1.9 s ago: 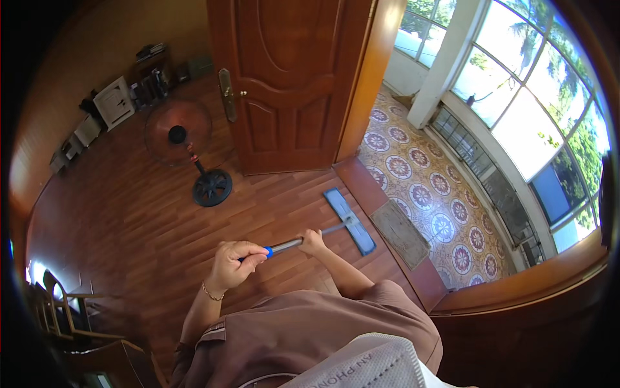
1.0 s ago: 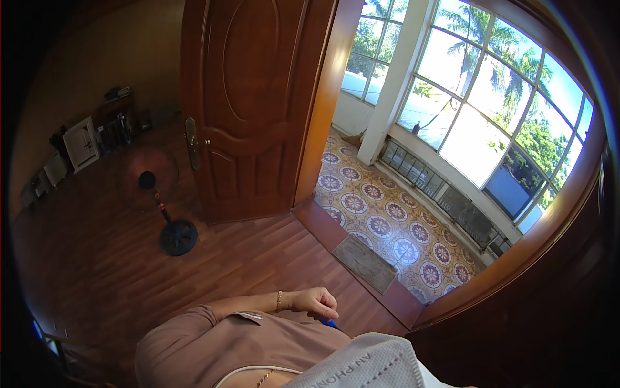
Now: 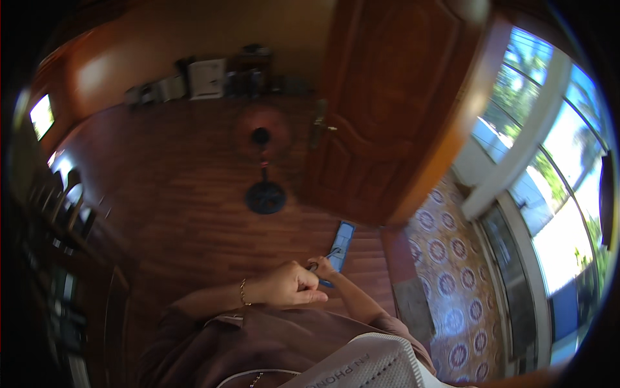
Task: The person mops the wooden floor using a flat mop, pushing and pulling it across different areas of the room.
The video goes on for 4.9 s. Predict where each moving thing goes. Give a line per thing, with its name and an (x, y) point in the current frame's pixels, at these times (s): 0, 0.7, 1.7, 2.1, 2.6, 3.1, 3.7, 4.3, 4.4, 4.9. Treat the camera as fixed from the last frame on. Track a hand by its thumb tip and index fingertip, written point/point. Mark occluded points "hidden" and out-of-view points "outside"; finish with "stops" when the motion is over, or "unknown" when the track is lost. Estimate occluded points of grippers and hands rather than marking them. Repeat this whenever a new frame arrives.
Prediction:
blue flat mop with metal handle: (334, 254) (176, 279) (305, 260) (351, 291) (362, 367) (338, 335) (340, 274) (360, 299) (354, 302) (285, 282)
left hand: (324, 299)/(300, 298) (213, 356)/(177, 344) (251, 305)/(241, 300) (284, 305)/(277, 302) (306, 346)/(299, 334) (230, 322)/(242, 304) (341, 333)/(350, 315) (352, 304)/(349, 297) (347, 309)/(346, 302) (300, 294)/(294, 289)
right hand: (307, 270)/(305, 262) (187, 311)/(184, 307) (284, 278)/(283, 275) (319, 297)/(318, 293) (337, 353)/(337, 353) (308, 322)/(308, 320) (334, 295)/(336, 282) (398, 313)/(405, 325) (396, 327)/(401, 338) (358, 305)/(359, 308)

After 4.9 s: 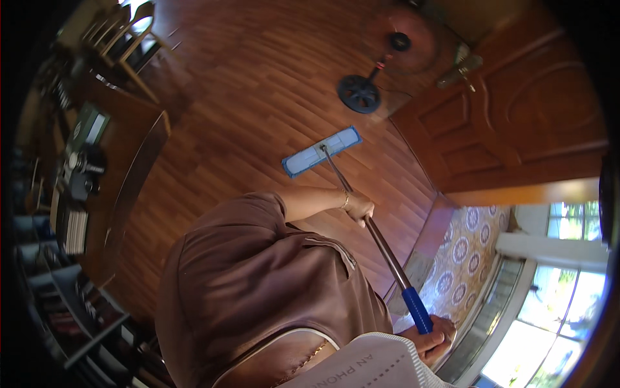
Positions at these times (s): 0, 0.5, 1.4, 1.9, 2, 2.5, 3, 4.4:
blue flat mop with metal handle: (370, 225) (276, 141) (200, 196) (233, 210) (247, 212) (340, 262) (331, 272) (280, 208)
left hand: (361, 228)/(359, 219) (285, 145)/(282, 138) (216, 199)/(216, 199) (294, 207)/(291, 206) (306, 212)/(304, 210) (357, 272)/(357, 270) (363, 289)/(368, 281) (328, 209)/(324, 205)
right hand: (442, 334)/(434, 327) (301, 196)/(308, 191) (246, 183)/(249, 184) (428, 313)/(418, 301) (408, 343)/(402, 328) outside (387, 375)/(390, 370) (323, 301)/(329, 291)

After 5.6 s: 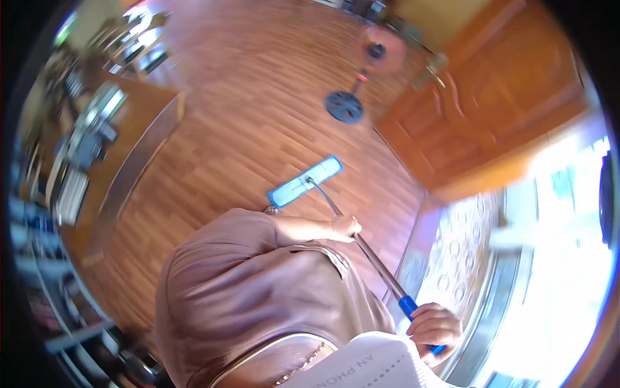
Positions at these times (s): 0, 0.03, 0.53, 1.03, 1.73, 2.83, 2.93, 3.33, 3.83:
blue flat mop with metal handle: (339, 212) (348, 216) (368, 223) (370, 179) (357, 228) (320, 312) (341, 295) (382, 217) (407, 154)
left hand: (357, 239)/(355, 234) (360, 243)/(357, 238) (348, 253)/(349, 251) (362, 184)/(358, 184) (348, 235)/(348, 231) (278, 328)/(282, 330) (305, 314)/(305, 316) (370, 225)/(373, 225) (377, 146)/(387, 140)
right hand: (411, 356)/(414, 338) (415, 362)/(418, 344) (360, 354)/(361, 355) (362, 210)/(360, 217) (327, 271)/(324, 278) (191, 364)/(194, 368) (226, 360)/(227, 362) (368, 234)/(363, 241) (386, 152)/(389, 158)

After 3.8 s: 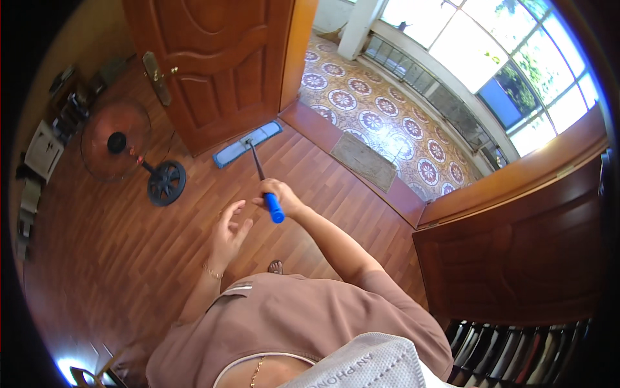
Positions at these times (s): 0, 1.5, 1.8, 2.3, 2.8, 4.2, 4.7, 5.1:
blue flat mop with metal handle: (261, 173) (349, 264) (365, 269) (355, 261) (313, 355) (256, 287) (236, 146) (237, 147)
left hand: (255, 223)/(245, 202) (334, 318)/(323, 310) (349, 290)/(341, 284) (323, 260)/(319, 257) (302, 336)/(303, 331) (188, 240)/(199, 224) (122, 105)/(142, 104) (124, 146)/(139, 131)
right hand: (255, 202)/(263, 198) (329, 260)/(332, 259) (350, 261)/(358, 264) (346, 252)/(350, 258) (305, 336)/(304, 343) (267, 291)/(266, 304) (246, 166)/(252, 173) (246, 161)/(251, 168)

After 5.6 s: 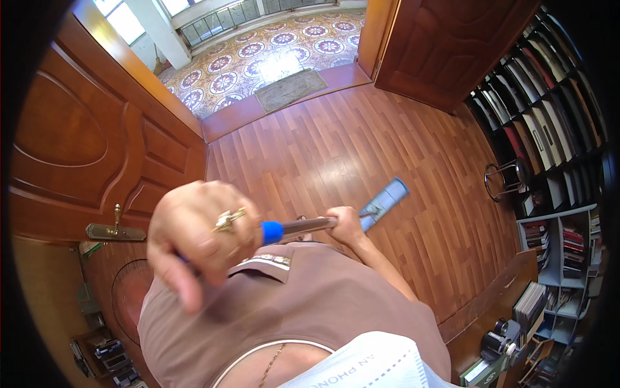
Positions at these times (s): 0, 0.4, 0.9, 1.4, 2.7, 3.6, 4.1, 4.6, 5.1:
blue flat mop with metal handle: (327, 222) (397, 303) (403, 318) (381, 298) (383, 268) (257, 212) (268, 204) (331, 205) (352, 224)
left hand: (195, 317)/(214, 284) (399, 332)/(374, 322) (428, 332)/(396, 326) outside (405, 291)/(401, 283) (275, 211)/(272, 211) (288, 210)/(288, 209) (367, 248)/(366, 244) (359, 230)/(363, 225)
right hand: (320, 219)/(330, 222) (387, 290)/(392, 294) (390, 302)/(395, 309) (353, 267)/(360, 268) outside/(482, 386) (315, 259)/(316, 250) (333, 242)/(344, 257) (354, 387)/(367, 359) (343, 324)/(347, 325)

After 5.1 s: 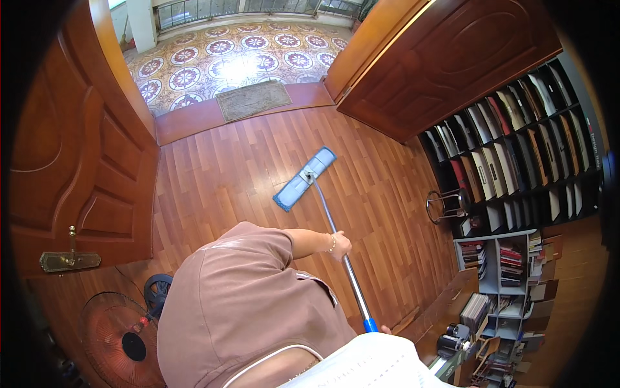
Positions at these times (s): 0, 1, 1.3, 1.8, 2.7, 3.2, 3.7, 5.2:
blue flat mop with metal handle: (347, 263) (230, 220) (253, 208) (353, 181) (324, 164) (334, 154) (349, 157) (354, 303)
left hand: (337, 261)/(340, 257) (234, 219)/(234, 218) (250, 210)/(249, 209) (331, 188)/(327, 181) (330, 171)/(323, 165) (334, 164)/(328, 167) (338, 164)/(337, 165) (319, 294)/(321, 302)
right hand: (379, 350)/(374, 350) (324, 272)/(325, 270) (352, 249)/(356, 252) (441, 225)/(444, 218) (460, 200)/(471, 171) (485, 162)/(474, 158) (487, 172)/(477, 167) (445, 255)/(442, 249)

